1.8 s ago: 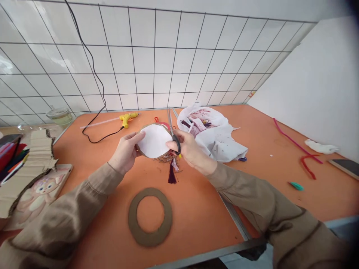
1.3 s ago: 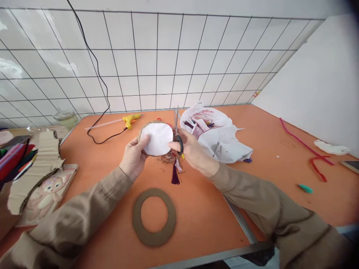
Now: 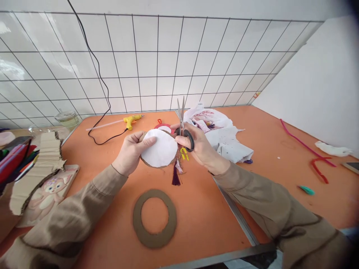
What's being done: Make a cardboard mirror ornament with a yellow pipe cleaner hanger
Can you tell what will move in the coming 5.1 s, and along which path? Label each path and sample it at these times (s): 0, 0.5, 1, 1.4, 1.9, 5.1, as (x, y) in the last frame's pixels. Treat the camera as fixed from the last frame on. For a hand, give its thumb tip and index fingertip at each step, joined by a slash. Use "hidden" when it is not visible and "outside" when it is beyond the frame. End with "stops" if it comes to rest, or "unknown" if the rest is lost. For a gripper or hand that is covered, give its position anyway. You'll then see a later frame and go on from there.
black-handled scissors: (183, 129) (181, 136) (174, 139) (173, 141) (174, 138) (180, 152)
white fabric circle: (159, 148) (156, 149) (152, 149) (149, 150) (150, 152) (151, 162)
large solid cardboard disc: (158, 150) (155, 150) (151, 149) (148, 148) (149, 149) (149, 163)
right hand: (173, 138)/(173, 130) (173, 147)/(168, 132) (185, 140)/(171, 132) (189, 138)/(169, 135) (190, 131)/(172, 130) (177, 161)/(172, 164)

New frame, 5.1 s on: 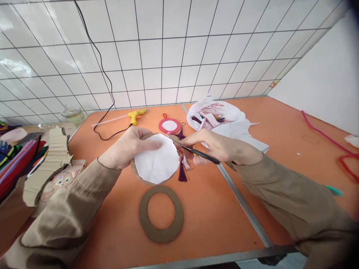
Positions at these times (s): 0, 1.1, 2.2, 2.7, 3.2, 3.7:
black-handled scissors: (188, 148) (189, 148) (186, 149) (189, 149) (185, 135) (182, 132)
white fabric circle: (156, 158) (156, 160) (154, 159) (156, 156) (158, 153) (169, 161)
large solid cardboard disc: (154, 159) (154, 161) (152, 159) (154, 157) (155, 155) (166, 159)
right hand: (185, 157)/(179, 160) (191, 161)/(176, 158) (186, 162)/(182, 159) (193, 163)/(181, 160) (185, 145)/(179, 144) (178, 141)/(173, 116)

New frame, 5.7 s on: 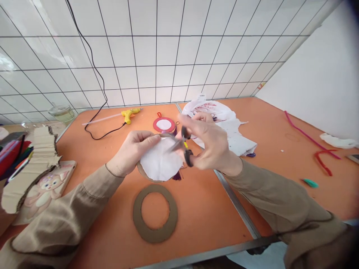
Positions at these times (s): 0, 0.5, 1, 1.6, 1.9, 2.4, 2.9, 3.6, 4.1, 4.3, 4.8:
black-handled scissors: (181, 144) (183, 123) (179, 127) (187, 122) (208, 136) (198, 143) (183, 140) (175, 134) (184, 124) (199, 106) (213, 99)
white fabric circle: (161, 158) (166, 159) (166, 162) (163, 160) (161, 157) (157, 152) (159, 150) (161, 149) (166, 138) (175, 125) (192, 129)
large solid cardboard disc: (158, 158) (163, 155) (163, 156) (160, 156) (158, 155) (155, 152) (156, 150) (156, 156) (156, 153) (154, 149) (152, 151)
left hand: (164, 137)/(157, 150) (169, 141)/(160, 153) stops
right hand: (179, 143)/(170, 118) (169, 140)/(172, 125) (168, 146)/(167, 129) (179, 143)/(167, 124) (234, 149)/(189, 147) (205, 158)/(186, 153) (181, 151)/(169, 133) (171, 145)/(171, 142) (178, 133)/(173, 123) (189, 122)/(186, 109) (198, 116)/(197, 103)

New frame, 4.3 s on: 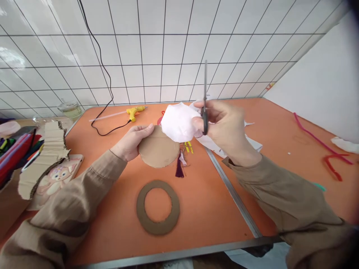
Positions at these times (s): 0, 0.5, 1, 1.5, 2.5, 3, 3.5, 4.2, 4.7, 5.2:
black-handled scissors: (205, 105) (222, 95) (215, 97) (200, 107) (171, 123) (160, 128) (153, 145) (163, 149) (162, 151) (166, 142)
white fabric circle: (179, 123) (196, 127) (196, 126) (189, 132) (167, 147) (143, 131) (132, 138) (160, 152) (160, 148) (162, 153)
large solid cardboard disc: (159, 146) (157, 147) (154, 150) (136, 153) (130, 157) stops
left hand: (158, 123)/(159, 135) (156, 124)/(156, 134) (158, 127)/(156, 137) (146, 141)/(143, 141) (163, 132)/(165, 137) (145, 123)/(138, 125) (141, 125)/(135, 127) (164, 140)/(158, 146) (164, 140)/(155, 144) (163, 141)/(159, 147)
right hand: (194, 120)/(192, 107) (203, 114)/(203, 101) (202, 116)/(201, 103) (193, 123)/(192, 111) unknown

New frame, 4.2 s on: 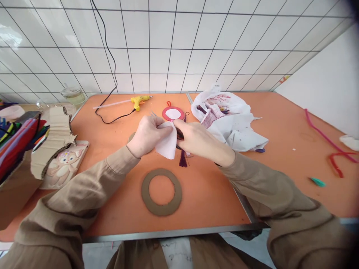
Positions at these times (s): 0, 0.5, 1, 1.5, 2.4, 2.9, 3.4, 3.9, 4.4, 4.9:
black-handled scissors: (178, 133) (175, 136) (180, 127) (198, 120) (202, 136) (202, 140) (206, 142) stops
white fabric circle: (167, 141) (166, 137) (168, 142) (145, 138) (143, 142) (142, 141) (142, 142) (143, 144) stops
left hand: (171, 129)/(165, 135) (171, 129)/(162, 133) (170, 130)/(166, 135) (155, 131)/(149, 129) (142, 134)/(140, 134) (141, 133)/(141, 132) (136, 131)/(137, 131) (141, 141)/(139, 134) (139, 133)/(140, 132) (141, 131)/(140, 133)
right hand: (178, 138)/(178, 136) (174, 136)/(173, 134) (176, 137)/(171, 132) (201, 129)/(206, 131) (208, 142)/(206, 141) (204, 141)/(205, 142) unknown

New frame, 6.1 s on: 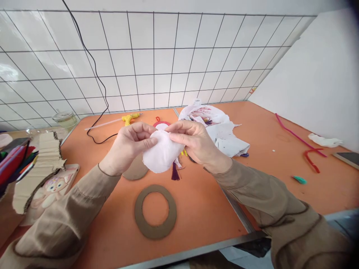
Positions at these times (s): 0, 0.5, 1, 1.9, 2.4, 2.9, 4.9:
white fabric circle: (162, 151) (162, 154) (161, 151) (161, 154) (162, 148) (160, 149) (152, 146)
left hand: (160, 138)/(156, 136) (162, 141)/(161, 141) (164, 136)/(160, 144) (169, 139)/(163, 145) (163, 132)/(164, 142) (165, 141)/(162, 142) (157, 131)/(152, 138)
right hand: (168, 135)/(166, 134) (165, 132)/(170, 144) (164, 137)/(166, 147) (164, 140)/(165, 145) (169, 137)/(170, 141) (166, 138)/(168, 142) (197, 154)/(193, 153)

